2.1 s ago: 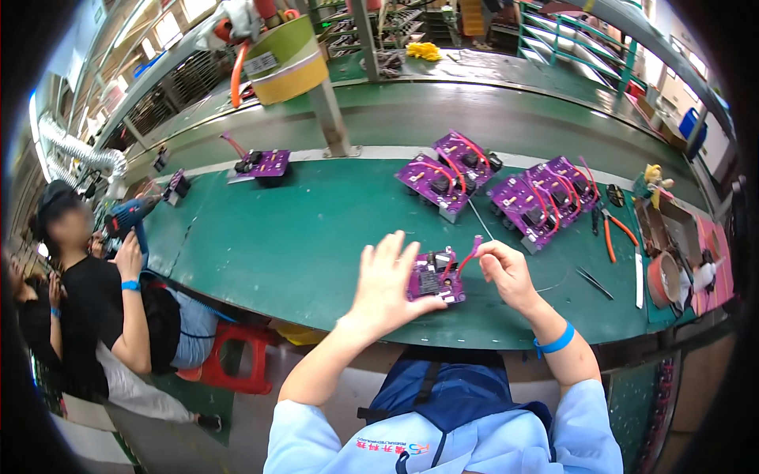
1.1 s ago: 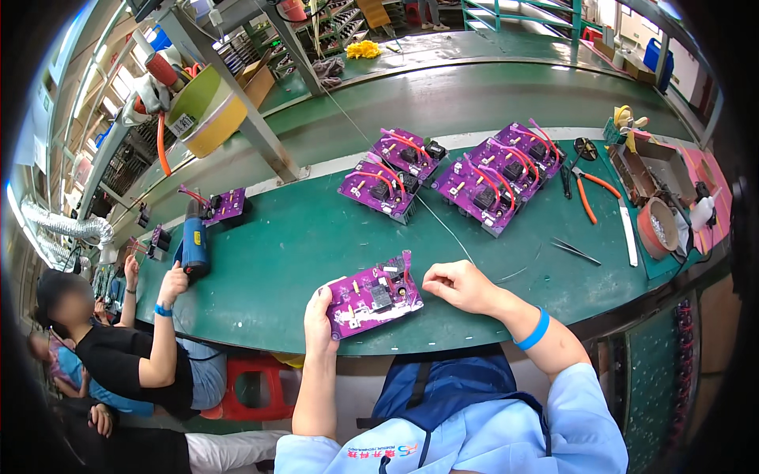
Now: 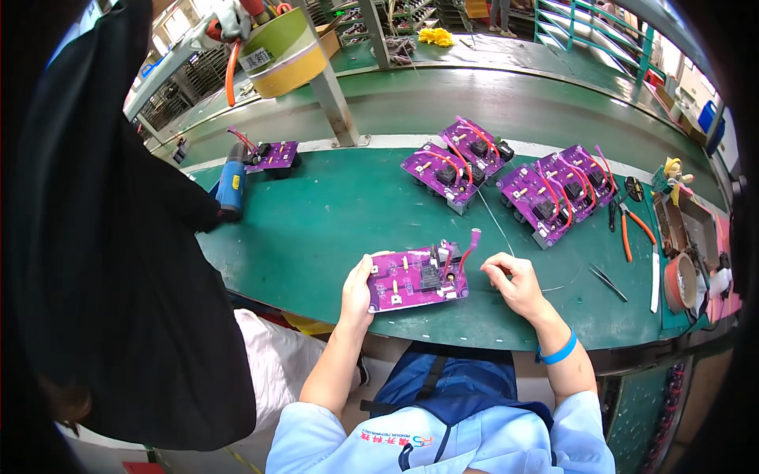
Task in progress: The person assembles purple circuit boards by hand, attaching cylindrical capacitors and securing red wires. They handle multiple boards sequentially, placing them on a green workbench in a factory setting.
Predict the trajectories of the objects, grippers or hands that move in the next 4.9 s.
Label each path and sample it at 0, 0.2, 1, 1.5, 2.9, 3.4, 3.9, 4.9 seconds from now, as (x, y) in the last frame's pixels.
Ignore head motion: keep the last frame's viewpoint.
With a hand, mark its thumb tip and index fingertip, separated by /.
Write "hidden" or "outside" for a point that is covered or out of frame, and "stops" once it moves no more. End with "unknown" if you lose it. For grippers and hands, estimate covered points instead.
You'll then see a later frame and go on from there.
purple circuit board with red wires: (416, 278) (416, 278) (418, 277) (408, 282) (437, 300) (430, 300) (423, 260) (417, 195)
purple circuit board with red wires: hidden (287, 186) (287, 186) (287, 186) (287, 186) (287, 186) (287, 186) (303, 201)
left hand: (365, 255)/(385, 251) (381, 258)/(382, 243) (389, 263)/(392, 252) (381, 249)/(393, 249) (417, 243)/(411, 273) (409, 240)/(401, 275) (349, 212)/(364, 214) (296, 194)/(295, 207)
right hand: (486, 268)/(484, 271) (488, 266)/(485, 269) (476, 275)/(485, 242) (430, 287)/(413, 257) (459, 282)/(443, 296) (454, 279)/(437, 296) (440, 256)/(446, 232) (411, 228)/(408, 194)

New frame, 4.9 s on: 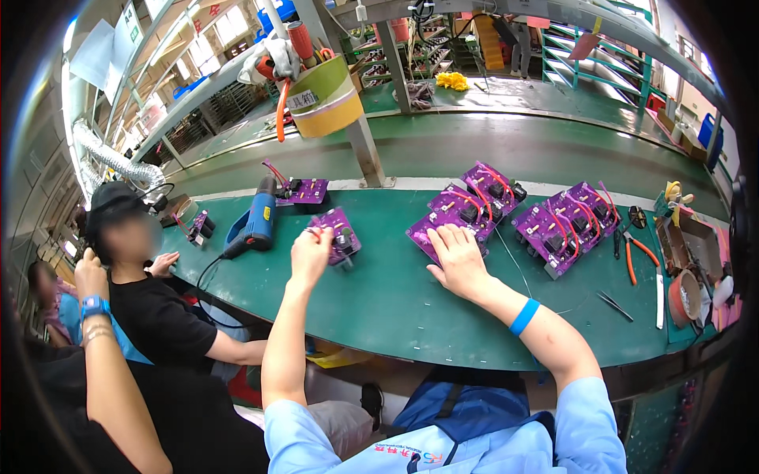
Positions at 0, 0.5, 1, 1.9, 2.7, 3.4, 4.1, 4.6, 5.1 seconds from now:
purple circuit board with red wires: (336, 236) (404, 318) (406, 313) (406, 322) (431, 319) (442, 325) (430, 323) (431, 329) (432, 313)
left hand: (328, 229)/(325, 241) (426, 314)/(424, 277) (415, 344)/(402, 284) (416, 354)/(405, 299) (438, 355)/(435, 304) (442, 355)/(432, 299) (387, 298)/(406, 294) (379, 302)/(400, 297) (388, 286)/(408, 289)
right hand: (434, 263)/(433, 232) (440, 307)/(436, 300) (442, 300)/(438, 296) (443, 336)/(439, 327) (456, 348)/(460, 342) (478, 365)/(470, 356) (455, 373)/(452, 353) (445, 390)/(435, 373) (476, 352)/(499, 302)

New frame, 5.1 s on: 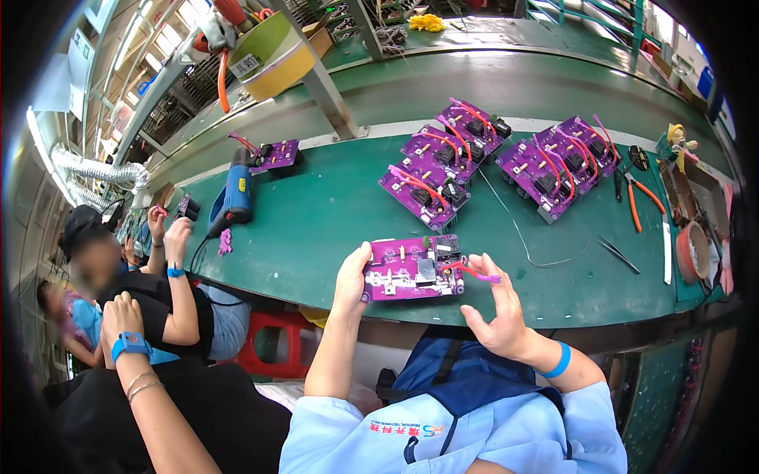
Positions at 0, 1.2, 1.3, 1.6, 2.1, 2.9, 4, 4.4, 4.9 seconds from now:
purple circuit board with red wires: (413, 268) (422, 279) (423, 278) (440, 274) (447, 275) (439, 265) (366, 235) (356, 246) (370, 231)
left hand: (364, 242)/(388, 243) (365, 288)/(397, 253) (367, 283)/(398, 253) (377, 270)/(397, 263) (392, 263)/(404, 267) (383, 263)/(391, 269) (333, 240)/(345, 232) (304, 265)/(288, 247) (355, 247)/(352, 220)
right hand: (463, 310)/(484, 254) (431, 274)/(425, 261) (432, 273)/(426, 264) (449, 249)/(436, 271) (463, 247)/(442, 263) (457, 246)/(434, 257) (355, 256)/(361, 215) (371, 305)/(364, 261) (515, 232)/(519, 225)

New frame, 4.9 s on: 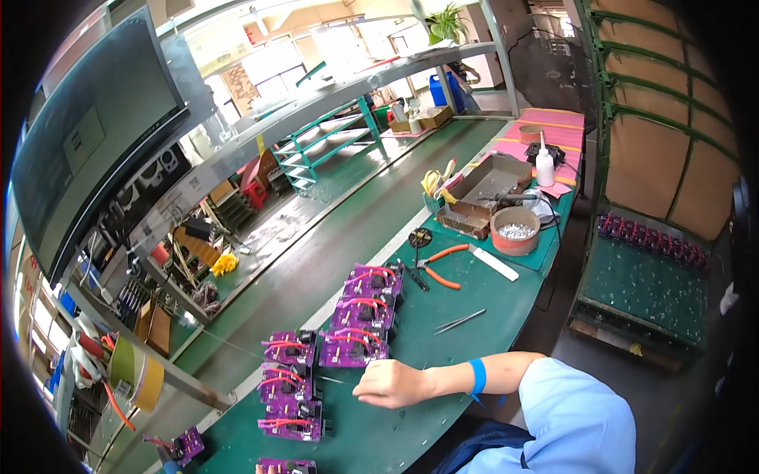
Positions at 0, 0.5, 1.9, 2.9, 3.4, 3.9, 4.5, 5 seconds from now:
purple circuit board with red wires: (286, 467) (291, 452) stops
purple circuit board with red wires: (185, 447) (185, 447) (192, 448) outside outside outside outside (197, 458)
left hand: outside/(270, 467) (280, 460)/(273, 443) (203, 442)/(211, 442) outside outside outside (205, 460)/(183, 471) (216, 462)/(188, 455)
right hand: (364, 400)/(361, 394) (369, 396)/(366, 393) (386, 391)/(382, 389) (381, 397)/(378, 395) (385, 398)/(380, 395) (384, 402)/(380, 399) (370, 405)/(369, 404) (382, 399)/(378, 397)

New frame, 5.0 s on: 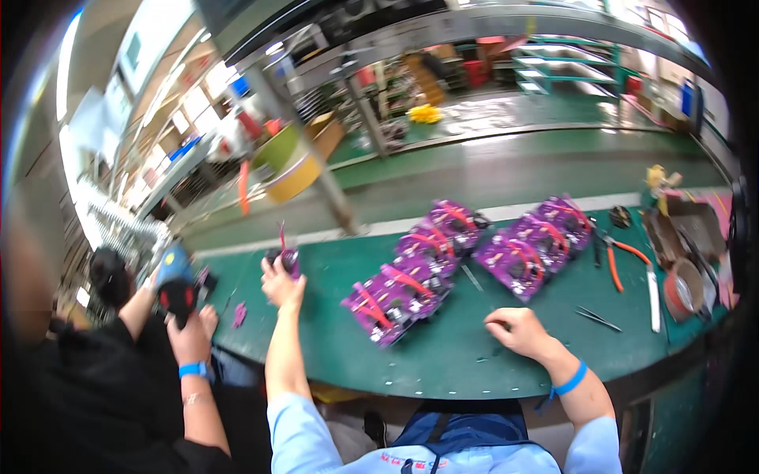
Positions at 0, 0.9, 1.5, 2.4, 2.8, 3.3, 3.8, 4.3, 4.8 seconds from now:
purple circuit board with red wires: (283, 264) (293, 326) (347, 372) (372, 386) (376, 398) (392, 386) (403, 370) stops
left hand: (298, 276)/(277, 258) (302, 328)/(268, 318) (354, 405)/(333, 365) (373, 419)/(356, 371) (377, 424)/(355, 391) (390, 414)/(377, 377) (408, 405)/(400, 356) (409, 398)/(409, 360) (408, 398)/(410, 361)
right hand: (491, 325)/(489, 321) (492, 328)/(492, 323) (474, 340)/(474, 335) (414, 389)/(405, 383) (427, 409)/(418, 406) (432, 396)/(421, 390) (413, 362)/(411, 366) (414, 359)/(414, 359) (419, 362)/(419, 368)

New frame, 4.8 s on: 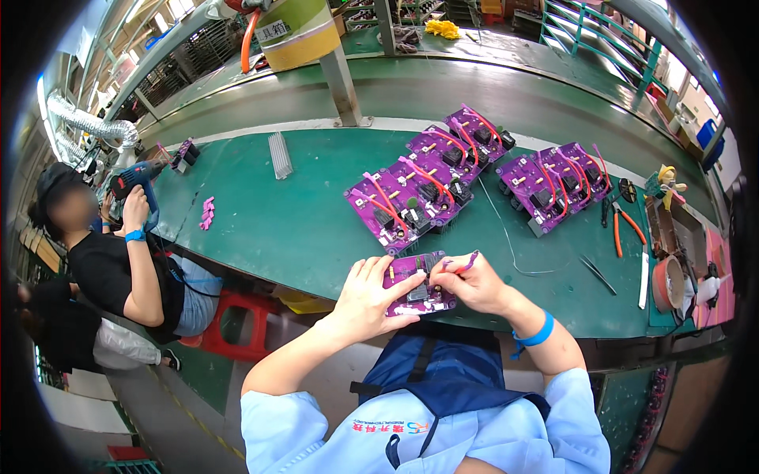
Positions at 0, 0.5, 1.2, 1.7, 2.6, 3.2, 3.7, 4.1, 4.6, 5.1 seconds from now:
purple circuit board with red wires: (415, 286) (419, 284) (394, 289) (399, 281) (463, 305) (487, 274) (492, 272) (490, 274) (489, 276) (467, 286)
left hand: (412, 317)/(423, 274) (415, 318)/(423, 271) (350, 301)/(362, 276) (363, 308)/(367, 267) (412, 294)/(427, 259) (442, 286)/(437, 250) (450, 298)/(447, 257) (447, 284)/(471, 262) (444, 277)/(469, 257) (370, 218)/(358, 204)
right hand: (437, 276)/(434, 283) (450, 270)/(442, 261) (412, 320)/(423, 256) (424, 292)/(412, 268) (481, 286)/(464, 290) (514, 263)/(493, 264) (515, 263)/(498, 263) (513, 263)/(494, 262) (510, 262)/(490, 260) (483, 297)/(486, 266)

